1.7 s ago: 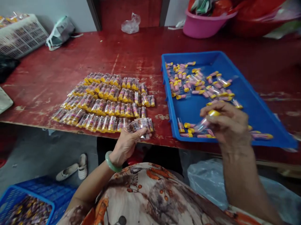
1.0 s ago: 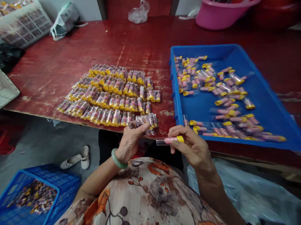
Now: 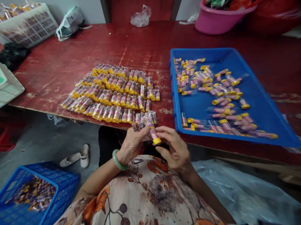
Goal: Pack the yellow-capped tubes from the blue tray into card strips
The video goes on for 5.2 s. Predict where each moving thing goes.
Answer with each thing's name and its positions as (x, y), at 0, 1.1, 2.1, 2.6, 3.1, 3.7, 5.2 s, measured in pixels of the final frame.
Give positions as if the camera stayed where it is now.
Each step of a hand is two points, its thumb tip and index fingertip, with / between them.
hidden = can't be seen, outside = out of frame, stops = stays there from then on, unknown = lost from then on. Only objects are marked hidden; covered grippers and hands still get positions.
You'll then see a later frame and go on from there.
stack of printed packaging sleeves: (140, 126) (146, 134) (146, 135) (74, 85) (75, 61) (147, 122) (143, 127)
yellow-capped pink tube: (154, 134) (158, 135) (156, 134) (81, 80) hidden hidden hidden
yellow-capped pink tube: (198, 126) (198, 126) (198, 126) (198, 126) (186, 131) (169, 138) (168, 139)
left hand: (153, 127)/(151, 126) (160, 137)/(159, 137) (158, 138)/(160, 136) (94, 82)/(90, 89) (83, 61)/(88, 66) (158, 123)/(154, 123) (150, 121)/(147, 125)
right hand: (156, 145)/(157, 134) (165, 144)/(161, 144) (162, 145)/(159, 144) (161, 142)/(161, 141) (204, 116)/(200, 116) (177, 131)/(177, 130) (172, 145)/(175, 138)

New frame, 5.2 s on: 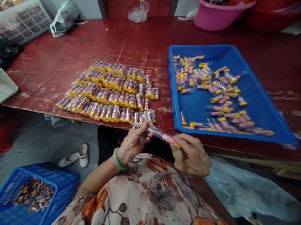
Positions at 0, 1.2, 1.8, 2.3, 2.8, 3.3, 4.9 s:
stack of printed packaging sleeves: (142, 127) (143, 131) (145, 136) (147, 138) (146, 139) (146, 139) (66, 87)
yellow-capped pink tube: (167, 139) (157, 132) (158, 133) (158, 134) (158, 135) (158, 134) (71, 81)
left hand: (149, 121)/(146, 124) (155, 129)/(155, 131) (160, 136)/(158, 143) (161, 139)/(160, 144) (160, 139)/(159, 145) (161, 138)/(162, 147) (84, 85)/(79, 95)
right hand: (172, 144)/(174, 138) (154, 141)/(158, 130) (160, 143)/(163, 135) (164, 143)/(164, 138) (164, 143)/(164, 139) (166, 143)/(166, 139) (167, 140)/(168, 140)

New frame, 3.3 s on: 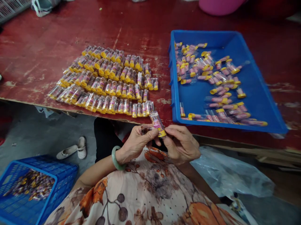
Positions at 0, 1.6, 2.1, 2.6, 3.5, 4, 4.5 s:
stack of printed packaging sleeves: (145, 130) (54, 73) (63, 66) (72, 60) (149, 117) (140, 114) (143, 116)
yellow-capped pink tube: (158, 125) (63, 66) hidden hidden hidden hidden hidden
yellow-capped pink tube: (195, 116) (195, 116) (195, 116) (195, 116) (161, 130) (166, 128) (168, 130)
left hand: (160, 129)/(161, 138) (75, 71)/(71, 84) (80, 61)/(74, 60) (80, 61)/(88, 63) (162, 115)/(158, 117) (149, 110)/(146, 112) (150, 110)/(148, 113)
right hand: (165, 134)/(166, 130) (166, 131)/(167, 131) (165, 128)/(164, 128) (209, 106)/(203, 106) (158, 124)/(159, 129) (167, 127)/(165, 124) (168, 132)/(170, 125)

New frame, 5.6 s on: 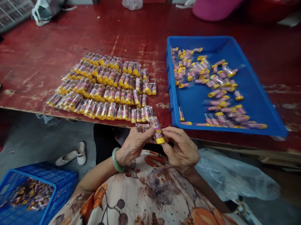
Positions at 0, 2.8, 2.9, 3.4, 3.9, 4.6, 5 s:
stack of printed packaging sleeves: (142, 128) (139, 120) (139, 120) (138, 121) (139, 126) (136, 127) (135, 126)
yellow-capped pink tube: (181, 114) hidden (194, 112) (172, 141) (165, 142) (158, 140) (152, 134)
left hand: (156, 127)/(155, 126) (148, 118)/(146, 120) (149, 118)/(146, 118) (147, 119)/(141, 121) (146, 122)/(143, 125) (150, 127)/(147, 129) (148, 126)/(147, 127)

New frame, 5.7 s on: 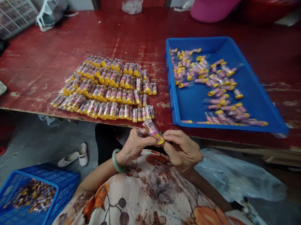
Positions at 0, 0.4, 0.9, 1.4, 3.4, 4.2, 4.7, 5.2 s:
stack of printed packaging sleeves: (142, 132) (142, 133) (143, 134) (143, 135) hidden (161, 128) (154, 124) (144, 121)
yellow-capped pink tube: hidden hidden hidden hidden hidden (179, 145) (175, 138) (153, 158)
left hand: (161, 140)/(160, 138) (159, 140)/(159, 138) (159, 140)/(160, 140) (160, 139)/(161, 140) (134, 109)/(136, 111) (170, 121)/(177, 120) (158, 120)/(152, 126) (147, 118)/(145, 122)

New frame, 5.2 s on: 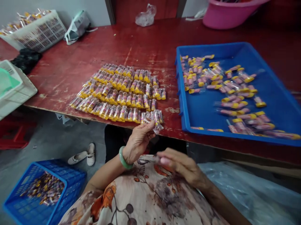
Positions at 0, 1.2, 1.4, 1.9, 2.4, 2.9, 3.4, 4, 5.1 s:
stack of printed packaging sleeves: (153, 124) (161, 125) (160, 125) (159, 126) (157, 124) (159, 126) (156, 128) (158, 125) (165, 135)
yellow-capped pink tube: (161, 161) (169, 138) (171, 140) (170, 140) (170, 140) (172, 139) (175, 145) (169, 141) (168, 151)
left hand: (156, 121)/(154, 125) (160, 125)/(160, 129) (158, 125)/(159, 130) (156, 125)/(157, 130) (155, 124)/(157, 126) (157, 125)/(157, 127) (156, 126)/(153, 127) (159, 128)/(158, 131) (164, 132)/(162, 138)
right hand: (167, 161)/(159, 157) (169, 145)/(170, 141) (169, 145)/(168, 144) (167, 144)/(168, 143) (170, 143)/(169, 139) (172, 141)/(172, 138) (174, 148)/(176, 142) (167, 148)/(172, 142) (169, 142)/(171, 147)

